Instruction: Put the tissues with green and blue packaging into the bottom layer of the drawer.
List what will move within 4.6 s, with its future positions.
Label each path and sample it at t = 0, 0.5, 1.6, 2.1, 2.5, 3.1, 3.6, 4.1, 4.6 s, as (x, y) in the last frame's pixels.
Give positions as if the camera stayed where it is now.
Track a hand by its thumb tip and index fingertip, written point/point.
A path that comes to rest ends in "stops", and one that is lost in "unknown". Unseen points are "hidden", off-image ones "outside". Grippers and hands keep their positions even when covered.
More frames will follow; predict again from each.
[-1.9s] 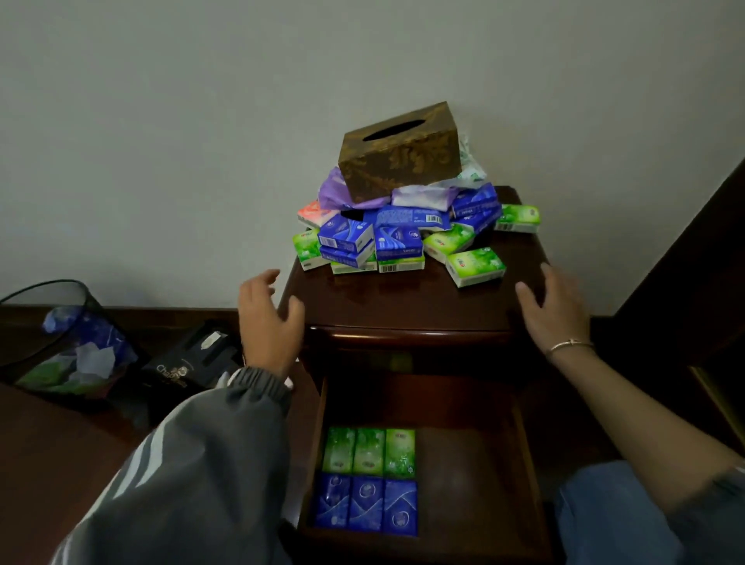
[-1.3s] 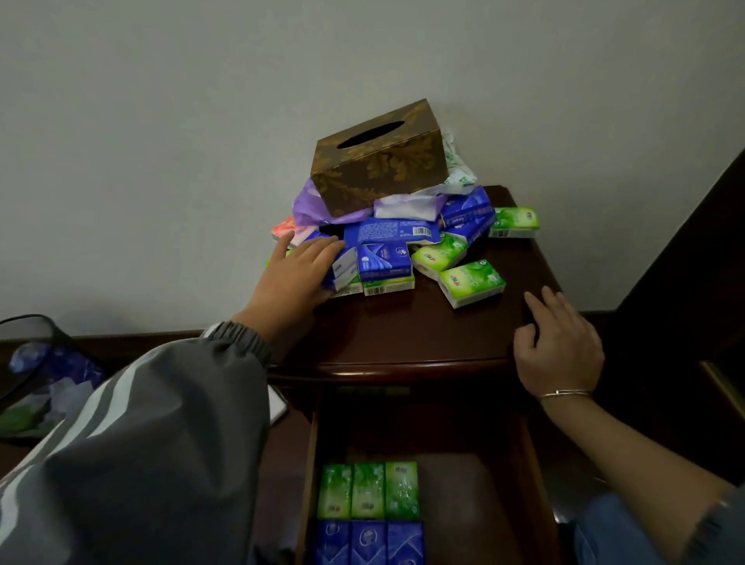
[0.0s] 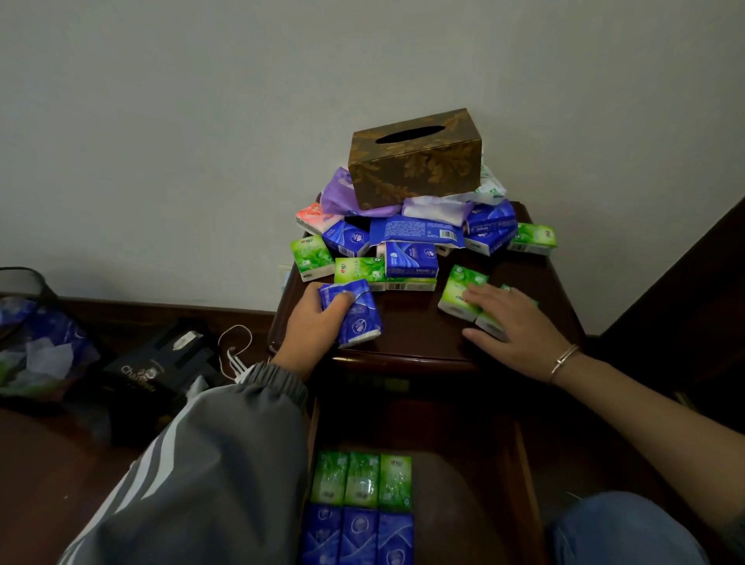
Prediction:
pair of blue tissue packs: (354, 312) (354, 312) (428, 519) (459, 551) (455, 556) (434, 547) stops
green tissue pack: (496, 317) (512, 277) (553, 418) (553, 431) (526, 428) (458, 463) (427, 472) (426, 471) (428, 462)
green tissue pack: (462, 291) (463, 297) (532, 435) (537, 448) (512, 447) (446, 477) (439, 484) (432, 489) (426, 494)
left hand: (349, 289)/(341, 292) (348, 286)/(337, 287) (425, 498)/(419, 488) (455, 529)/(446, 505) (447, 548)/(463, 534) (351, 458)/(346, 424) (329, 453)/(310, 457) stops
right hand: (463, 329)/(461, 290) (489, 296)/(509, 250) (519, 438)/(545, 393) (529, 442)/(550, 411) (507, 442)/(523, 404) (444, 493)/(453, 431) (421, 508)/(422, 442) (420, 506)/(419, 446) (414, 469)/(424, 444)

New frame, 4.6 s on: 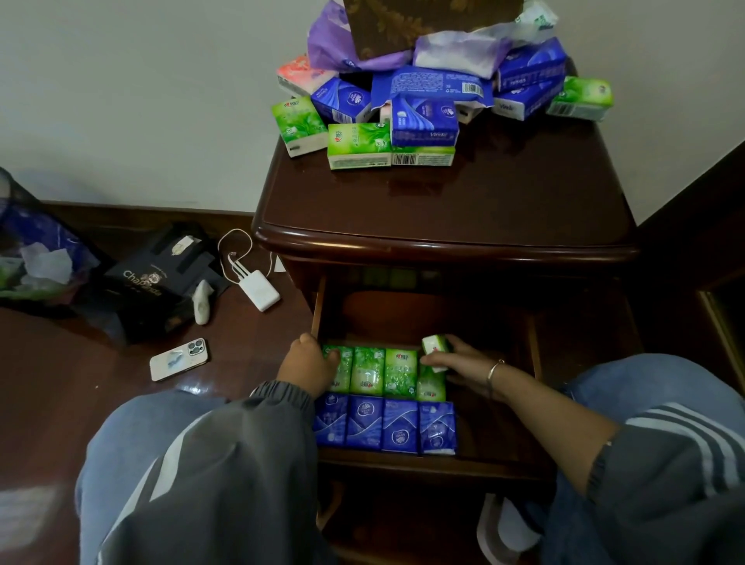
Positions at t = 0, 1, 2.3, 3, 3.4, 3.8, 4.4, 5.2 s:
green tissue pack: (434, 355) (433, 376) stops
green tissue pack: (300, 125) (300, 125) (300, 125) (300, 125) (295, 113) (285, 96) (351, 116) (321, 144)
green tissue pack: (360, 144) (360, 144) (360, 144) (360, 144) (360, 144) (360, 144) (360, 144) (299, 127)
left hand: (335, 347)/(312, 346) (339, 352)/(311, 345) (330, 342)/(312, 338) (298, 148)/(293, 137) (323, 116)/(291, 139) (309, 116)/(281, 102) (359, 133)/(340, 113) (337, 158)/(298, 139)
right hand: (420, 361)/(431, 339) (430, 373)/(431, 363) (459, 353)/(445, 374) (526, 204)/(535, 173) (540, 210)/(539, 176) stops

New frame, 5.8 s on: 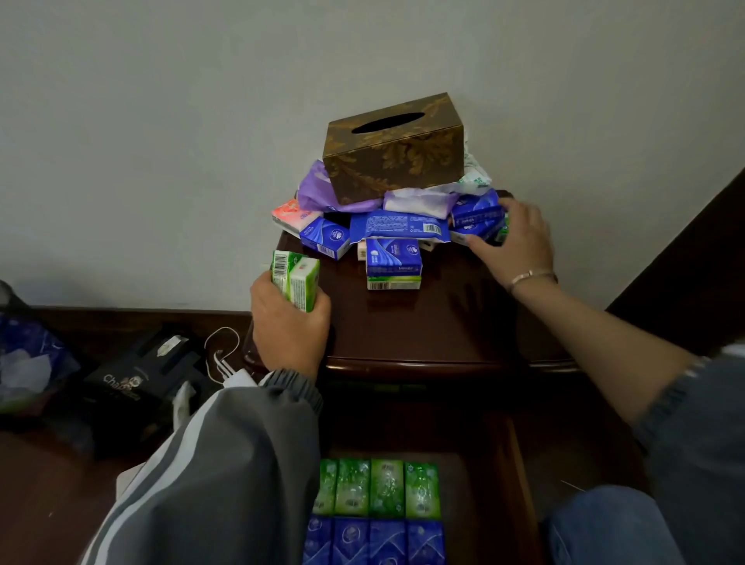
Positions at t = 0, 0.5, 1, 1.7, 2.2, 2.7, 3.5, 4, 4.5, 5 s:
green tissue pack: (304, 283) (304, 284) (304, 284) (304, 284) (304, 284) (305, 283) (279, 358) (298, 440) (291, 431) (311, 438)
green tissue pack: (284, 273) (282, 272) (281, 274) (283, 274) (284, 273) (284, 274) (281, 329) (294, 413) (290, 406) (307, 412)
pair of blue tissue packs: (477, 218) (467, 223) (473, 246) (477, 273) (491, 279) (481, 285) (517, 489) (463, 526) (466, 547) (464, 550)
left hand: (318, 286)/(276, 273) (318, 286)/(276, 274) (317, 286)/(273, 273) (320, 286)/(276, 272) (318, 287)/(276, 274) (318, 287)/(276, 275) (312, 361)/(266, 345) (324, 445)/(287, 425) (315, 436)/(285, 425) (333, 445)/(310, 435)
right hand: (466, 236)/(499, 203) (463, 243)/(476, 194) (470, 274)/(483, 228) (479, 280)/(463, 234) (514, 281)/(472, 252) (487, 303)/(465, 265) (494, 491)/(508, 464) (438, 529)/(475, 519) (441, 541)/(459, 537) (441, 504)/(443, 523)

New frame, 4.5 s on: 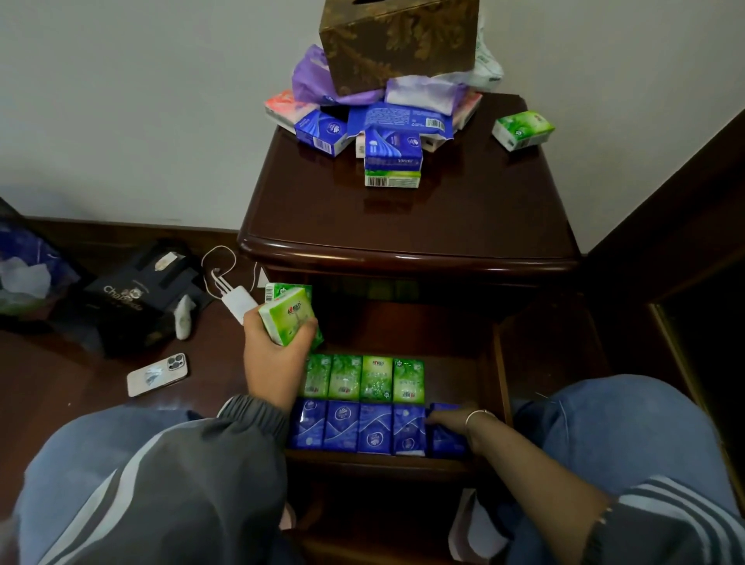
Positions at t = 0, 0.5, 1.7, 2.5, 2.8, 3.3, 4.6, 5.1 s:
green tissue pack: (287, 316) (307, 322) (395, 380) (430, 354) (426, 352) (408, 388) (441, 384) (443, 382)
green tissue pack: (286, 292) (303, 297) (387, 365) (389, 356) (379, 352) (378, 366) hidden hidden
left hand: (311, 321)/(282, 309) (328, 329)/(306, 317) (411, 402)/(386, 372) (388, 370)/(392, 352) (376, 353)/(362, 340) (392, 339)/(386, 336) (328, 373)/(293, 353) (335, 380)/(285, 347)
right hand: (423, 421)/(439, 421) (425, 392)/(426, 410) (406, 367)/(403, 357) (449, 340)/(448, 336) (444, 340)/(444, 334) (413, 360)/(414, 353) (439, 380)/(454, 370) (446, 377)/(451, 379)

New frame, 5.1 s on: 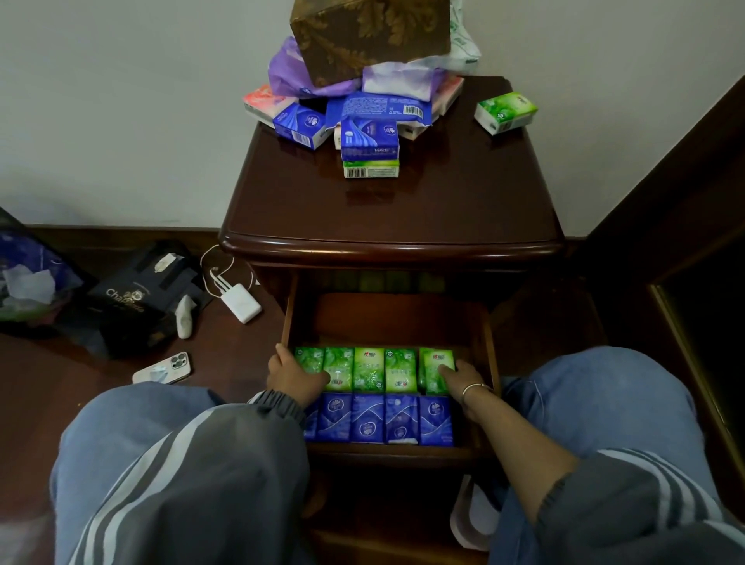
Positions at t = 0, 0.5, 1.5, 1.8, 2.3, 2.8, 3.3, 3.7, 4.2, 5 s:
blue tissue pack: (303, 125) (303, 125) (303, 125) (303, 125) (303, 125) (308, 122) (307, 158) (298, 160) (375, 133) (285, 162)
blue tissue pack: (370, 139) (370, 139) (370, 139) (370, 139) (370, 139) (370, 139) (370, 139) (370, 139) (370, 139) (298, 175)
left hand: (326, 373)/(277, 342) (331, 373)/(276, 342) (329, 373)/(277, 343) (317, 369)/(286, 350) (244, 303)/(219, 284) (304, 135)/(304, 109) (304, 180)/(300, 135) (294, 176)/(282, 135) (374, 150)/(374, 98) (305, 175)/(261, 152)
right hand: (438, 366)/(444, 367) (429, 356)/(445, 347) (443, 335)/(426, 354) (450, 317)/(438, 329) (511, 193)/(551, 189) (522, 197)/(556, 187) (526, 201)/(558, 184) stops

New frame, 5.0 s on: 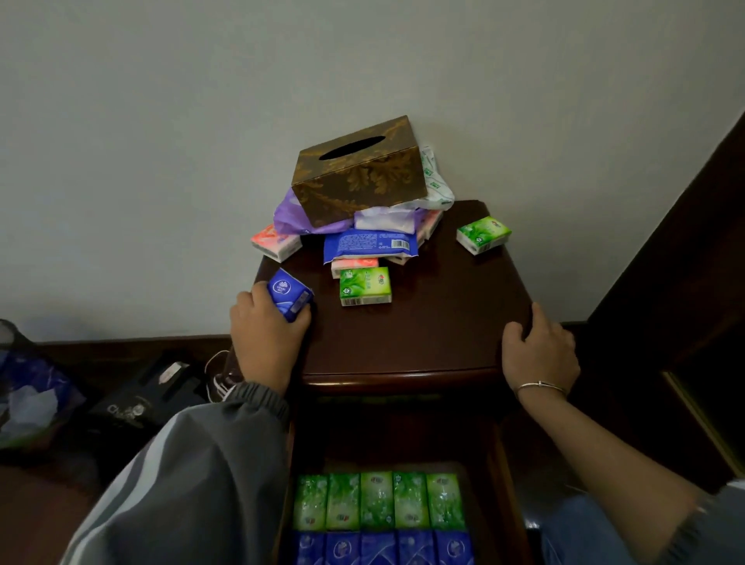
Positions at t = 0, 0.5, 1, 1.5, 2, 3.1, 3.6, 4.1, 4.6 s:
blue tissue pack: (287, 292) (287, 291) (288, 292) (290, 290) (291, 290) (288, 288) (266, 363) (421, 503) (483, 529)
blue tissue pack: (299, 308) (298, 306) (298, 305) (300, 304) (300, 304) (298, 303) (288, 361) (441, 516) (498, 539)
green tissue pack: (483, 234) (481, 234) (441, 289) (381, 256) (359, 285) (367, 294) (479, 407) (535, 444) (586, 440)
green tissue pack: (365, 285) (365, 285) (365, 285) (365, 285) (351, 304) (360, 310) (463, 427) (512, 449) (558, 443)
left hand: (305, 307)/(266, 290) (304, 305)/(264, 288) (304, 304)/(263, 288) (305, 305)/(265, 287) (303, 304)/(265, 288) (305, 302)/(264, 282) (299, 375)/(262, 355) (450, 527)/(416, 507) (512, 550)/(468, 537)
right hand: (517, 323)/(538, 302) (460, 253)/(481, 229) (444, 294)/(436, 257) (372, 271)/(382, 239) (353, 306)/(351, 270) (354, 315)/(380, 284) (451, 434)/(473, 410) (511, 446)/(517, 443) (565, 435)/(565, 433)

